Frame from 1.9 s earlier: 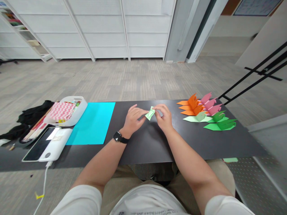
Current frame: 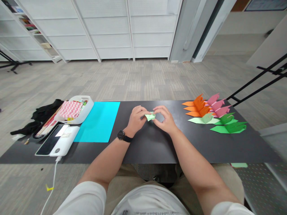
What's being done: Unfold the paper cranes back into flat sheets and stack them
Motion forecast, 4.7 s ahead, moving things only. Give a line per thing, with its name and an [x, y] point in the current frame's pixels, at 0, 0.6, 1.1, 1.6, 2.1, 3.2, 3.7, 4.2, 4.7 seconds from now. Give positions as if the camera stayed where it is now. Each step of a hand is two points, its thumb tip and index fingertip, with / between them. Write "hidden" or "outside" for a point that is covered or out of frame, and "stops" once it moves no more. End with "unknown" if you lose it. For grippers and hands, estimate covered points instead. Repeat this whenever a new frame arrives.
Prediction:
light green origami paper: [150, 116] [152, 115] [153, 115] [153, 112] [152, 114] [151, 115] [149, 113] [150, 111] [147, 110]
left hand: [148, 114]/[151, 115] [149, 114]/[151, 115] [148, 114]/[150, 114] [150, 113]/[149, 108] [150, 115]/[147, 108] [151, 116]/[148, 113] [149, 114]/[147, 108] [149, 116]/[150, 107] [143, 109]/[145, 110]
right hand: [153, 118]/[153, 115] [154, 115]/[154, 114] [156, 115]/[154, 112] [158, 111]/[156, 107] [157, 112]/[156, 109] [153, 114]/[154, 112] [155, 111]/[153, 109] [154, 114]/[154, 115] [156, 111]/[154, 109]

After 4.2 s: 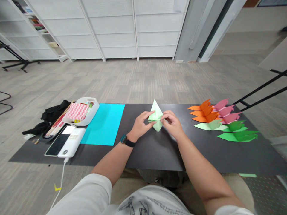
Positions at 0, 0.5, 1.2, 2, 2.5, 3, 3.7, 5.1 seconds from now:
light green origami paper: [156, 116] [153, 116] [151, 117] [160, 108] [163, 110] [166, 115] [157, 116] [158, 117]
left hand: [155, 122]/[156, 113] [150, 115]/[151, 114] [148, 114]/[150, 114] [150, 115]/[149, 115] [145, 113]/[145, 113] [145, 114]/[145, 114] [143, 111]/[144, 114] [143, 110]/[138, 117]
right hand: [160, 119]/[161, 120] [163, 117]/[160, 114] [157, 124]/[156, 124] [168, 113]/[167, 116] [177, 108]/[176, 110] [184, 106]/[185, 108] [175, 110]/[174, 110] [179, 106]/[177, 109]

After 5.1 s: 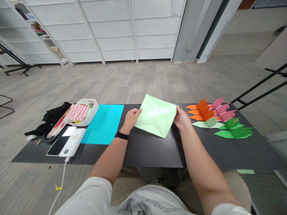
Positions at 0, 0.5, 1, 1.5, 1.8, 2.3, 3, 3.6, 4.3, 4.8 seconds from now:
light green origami paper: [156, 116] [158, 124] [154, 124] stops
left hand: [141, 109]/[137, 116] [141, 112]/[138, 115] [156, 125]/[155, 116] [152, 121]/[150, 112] [139, 113]/[135, 106] [139, 129]/[142, 121] [136, 134]/[141, 121] [157, 136]/[158, 121] [157, 137]/[158, 120] [145, 118]/[142, 110]
right hand: [176, 105]/[175, 108] [173, 107]/[172, 111] [157, 120]/[155, 115] [158, 121]/[159, 114] stops

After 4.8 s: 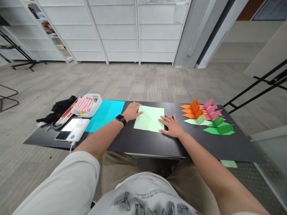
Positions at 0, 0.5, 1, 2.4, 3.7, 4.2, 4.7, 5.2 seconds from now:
light green origami paper: [150, 119] [151, 118] [142, 111] [106, 120] stops
light green origami paper: [199, 121] [199, 121] [199, 121] [199, 121] [199, 121] [196, 122] [169, 117] [151, 116]
left hand: [143, 113]/[141, 106] [152, 130]/[152, 129] [134, 116]/[136, 117] [112, 127]/[108, 121] [152, 116]/[155, 115] [150, 116]/[153, 116] [151, 111]/[152, 111] [149, 109]/[149, 110]
right hand: [160, 130]/[158, 120] [163, 126]/[159, 118] [165, 124]/[164, 114] [164, 124]/[163, 116] [173, 120]/[172, 115] [197, 122]/[198, 119] [173, 114]/[171, 112] [153, 110]/[151, 110]

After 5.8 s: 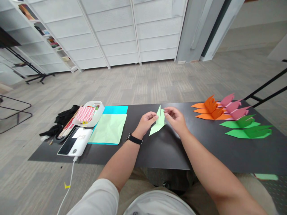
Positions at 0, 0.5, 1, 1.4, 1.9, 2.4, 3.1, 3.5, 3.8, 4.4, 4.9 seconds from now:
light green origami paper: [159, 121] [161, 125] [163, 125] [156, 114] [158, 114] [160, 111] [158, 116] stops
left hand: [159, 117]/[157, 117] [162, 120]/[160, 120] [162, 121]/[161, 120] [156, 115]/[155, 115] [157, 115]/[155, 113] [161, 118]/[159, 115] [157, 117]/[158, 117] [159, 117]/[158, 117] [156, 116]/[157, 117] [159, 118]/[157, 118] [159, 119]/[157, 120]
right hand: [164, 114]/[164, 110] [168, 110]/[166, 110] [167, 111]/[168, 111] [161, 116]/[160, 113] [159, 118]/[159, 118] [160, 118]/[160, 116] [161, 117]/[160, 112] [163, 117]/[160, 117] [161, 121]/[157, 116] [163, 116]/[163, 118] [162, 117]/[162, 119]

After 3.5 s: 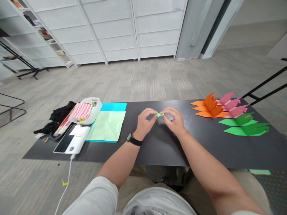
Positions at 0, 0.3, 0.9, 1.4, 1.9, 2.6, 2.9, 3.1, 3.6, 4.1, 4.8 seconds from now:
light green origami paper: [159, 115] [158, 114] [159, 112] [159, 114] [163, 116] [161, 116] [159, 114] [159, 115] [162, 115] [163, 116] [165, 117]
right hand: [163, 114]/[160, 114] [161, 118]/[157, 113] [163, 114]/[163, 115] [162, 115]/[162, 116] [164, 118]/[161, 114] [167, 115]/[163, 113] [166, 115]/[161, 114] [166, 115]/[161, 114] [169, 114]/[163, 112] stops

